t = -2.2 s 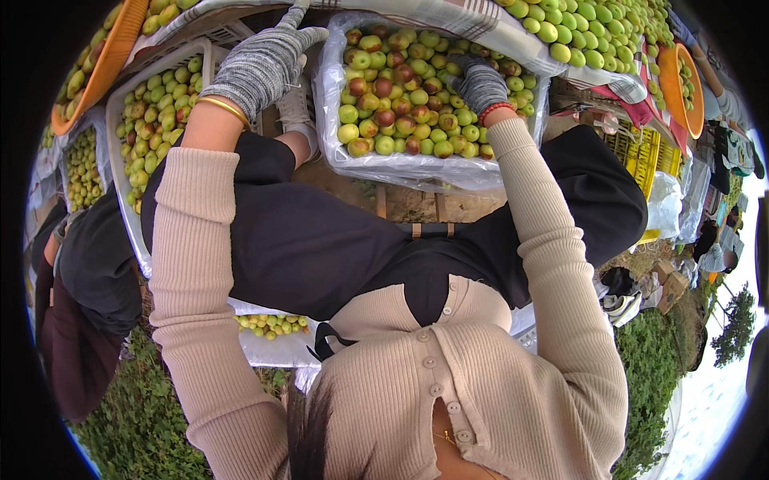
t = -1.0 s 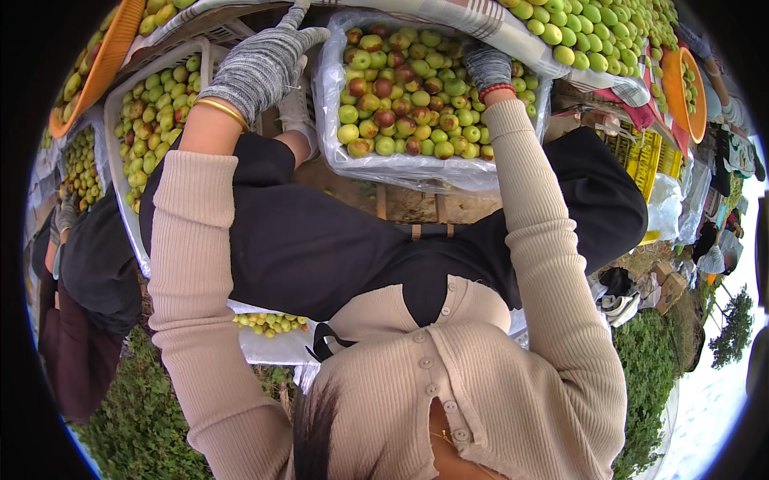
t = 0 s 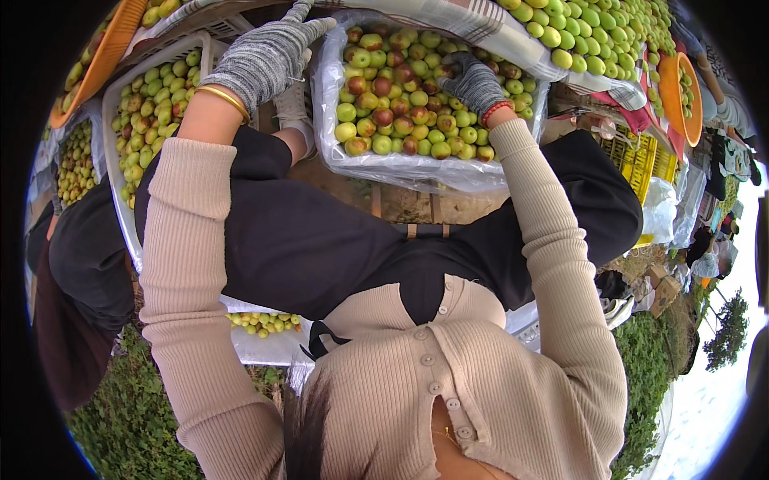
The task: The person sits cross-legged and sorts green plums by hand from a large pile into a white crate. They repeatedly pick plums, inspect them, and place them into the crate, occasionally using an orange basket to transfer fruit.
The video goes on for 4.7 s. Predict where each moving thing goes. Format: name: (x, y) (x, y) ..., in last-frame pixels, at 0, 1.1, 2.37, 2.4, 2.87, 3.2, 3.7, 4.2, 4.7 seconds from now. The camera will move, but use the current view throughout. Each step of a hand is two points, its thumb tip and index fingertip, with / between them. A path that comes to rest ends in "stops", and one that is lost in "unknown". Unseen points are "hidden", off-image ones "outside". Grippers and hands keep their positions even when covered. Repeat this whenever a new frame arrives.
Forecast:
left hand: (292, 50)/(325, 25) (293, 51)/(326, 21) (318, 37)/(312, 5) (318, 36)/(304, 8) (325, 30)/(306, 0) (327, 31)/(308, 2) (316, 47)/(316, 11) (300, 52)/(316, 37) (289, 56)/(307, 34)
right hand: (438, 81)/(446, 63) (453, 74)/(464, 58) (445, 86)/(456, 70) (445, 82)/(455, 67) (432, 85)/(446, 69) (421, 79)/(443, 64) (426, 79)/(444, 72) (441, 67)/(437, 71) (432, 81)/(440, 72)

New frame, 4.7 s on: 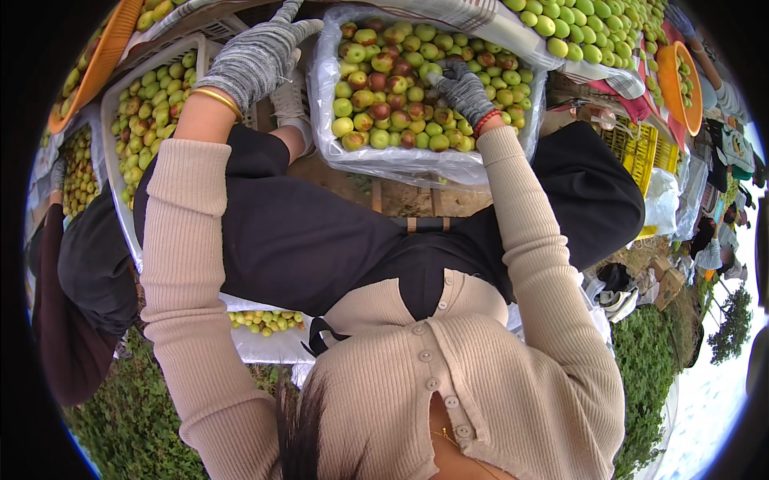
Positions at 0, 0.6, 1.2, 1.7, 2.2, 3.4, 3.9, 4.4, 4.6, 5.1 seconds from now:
left hand: (284, 54)/(301, 32) (281, 50)/(314, 19) (373, 95)/(395, 71) (154, 100)/(161, 77) (205, 64)/(225, 41) (235, 56)/(254, 33) (243, 54)/(261, 33) (246, 51)/(263, 30) (249, 50)/(268, 29) (252, 51)/(272, 30)
right hand: (428, 74)/(436, 65) (428, 85)/(432, 70) (388, 88)/(376, 73) (499, 56)/(516, 38) (473, 56)/(488, 40) (488, 122)/(474, 100) (515, 60)/(521, 47) (518, 60)/(529, 52) (522, 60)/(531, 51) (478, 69)/(485, 49)

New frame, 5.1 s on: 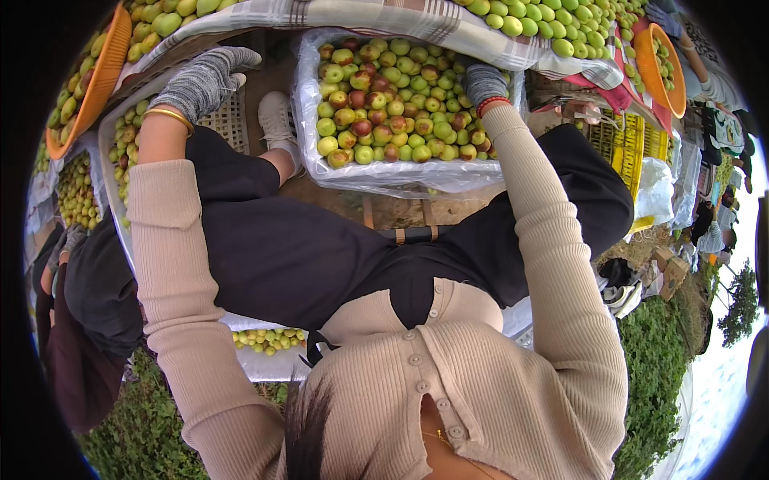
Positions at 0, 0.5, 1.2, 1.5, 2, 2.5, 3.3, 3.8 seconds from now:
left hand: (236, 79)/(253, 57) (243, 77)/(256, 57) (242, 80)/(259, 58) (244, 81)/(258, 59) (327, 87)/(338, 69) outside unknown
right hand: (457, 77)/(462, 57) (459, 72)/(452, 76) (447, 91)/(442, 95) (457, 74)/(457, 68) (433, 94)/(439, 88) (439, 11)/outside unknown

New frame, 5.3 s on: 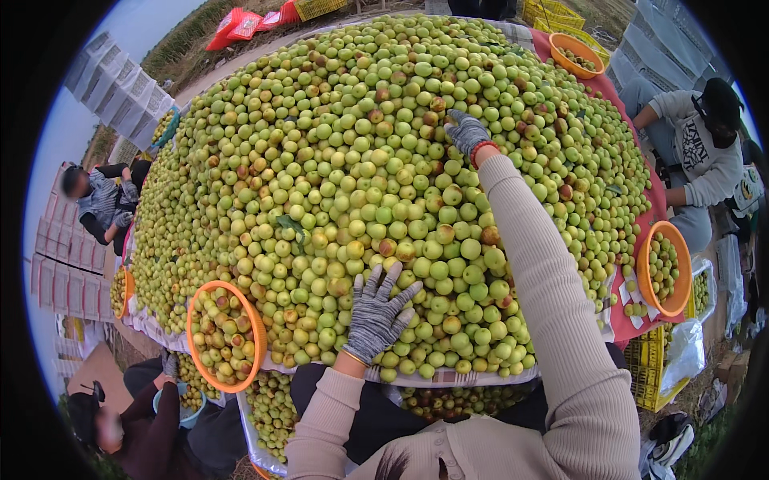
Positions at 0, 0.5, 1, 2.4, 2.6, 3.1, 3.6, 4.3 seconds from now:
yellow-red plum: (387, 247) (381, 270) (375, 292) hidden hidden hidden hidden hidden
handful of reddish plums: hidden hidden hidden hidden hidden (505, 210) (533, 381) (531, 398)
red-brown plum: hidden (406, 241) (406, 241) (406, 241) (406, 241) (406, 241) (403, 238) (240, 391)
left hand: (411, 309)/(418, 284) (415, 307)/(422, 286) (353, 273)/(372, 259) (402, 183)/(414, 169) (407, 177)/(408, 167) (206, 398)/(211, 394) (389, 237)/(380, 219) (252, 374)/(236, 369)
right hand: (449, 128)/(453, 111) (456, 130)/(457, 117) (414, 154)/(413, 138) (436, 181)/(421, 170) (436, 187)/(426, 173) (510, 183)/(486, 175) (555, 357)/(526, 353) (550, 375)/(523, 377)

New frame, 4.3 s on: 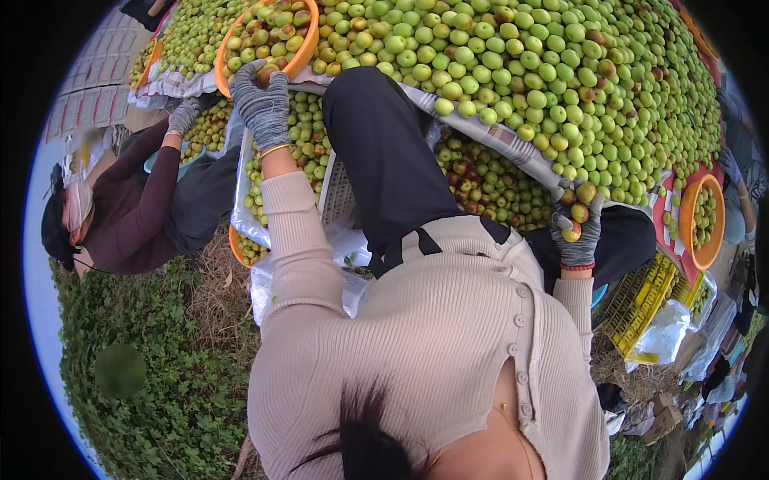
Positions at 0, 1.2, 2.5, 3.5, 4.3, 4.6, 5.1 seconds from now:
left hand: (284, 74)/(267, 67) (407, 171)/(405, 152) (461, 185)/(475, 177) (339, 132)/(337, 124) (247, 44)/(228, 38) (256, 34)/(244, 28) (252, 20)/(250, 18)
right hand: (603, 196)/(579, 180) (537, 207)/(544, 198) (522, 201)/(527, 187) (501, 192)/(501, 182) (329, 81)/(335, 51) (264, 26)/(280, 5) (263, 17)/(272, 7)

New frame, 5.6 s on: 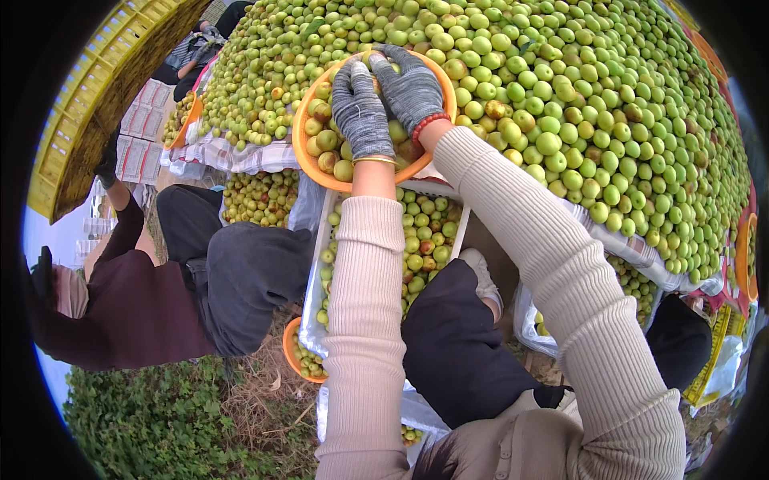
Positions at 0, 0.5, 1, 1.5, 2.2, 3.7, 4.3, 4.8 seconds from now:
double handful of yellow-green plums: (379, 90) (365, 63) (663, 280) (615, 298) hidden hidden hidden hidden
left hand: (352, 66)/(359, 62) (326, 49)/(330, 33) (668, 292)/(666, 265) (610, 281)/(609, 269) (595, 263)/(598, 253) (600, 239)/(598, 226) (592, 233)/(594, 223) (594, 237)/(597, 226)
right hand: (371, 65)/(372, 56) (360, 30)/(365, 22) (675, 275)/(680, 253) (638, 294)/(640, 286) (619, 287)/(626, 272) (605, 272)/(612, 256) (613, 271)/(612, 259) (607, 296)/(609, 273)

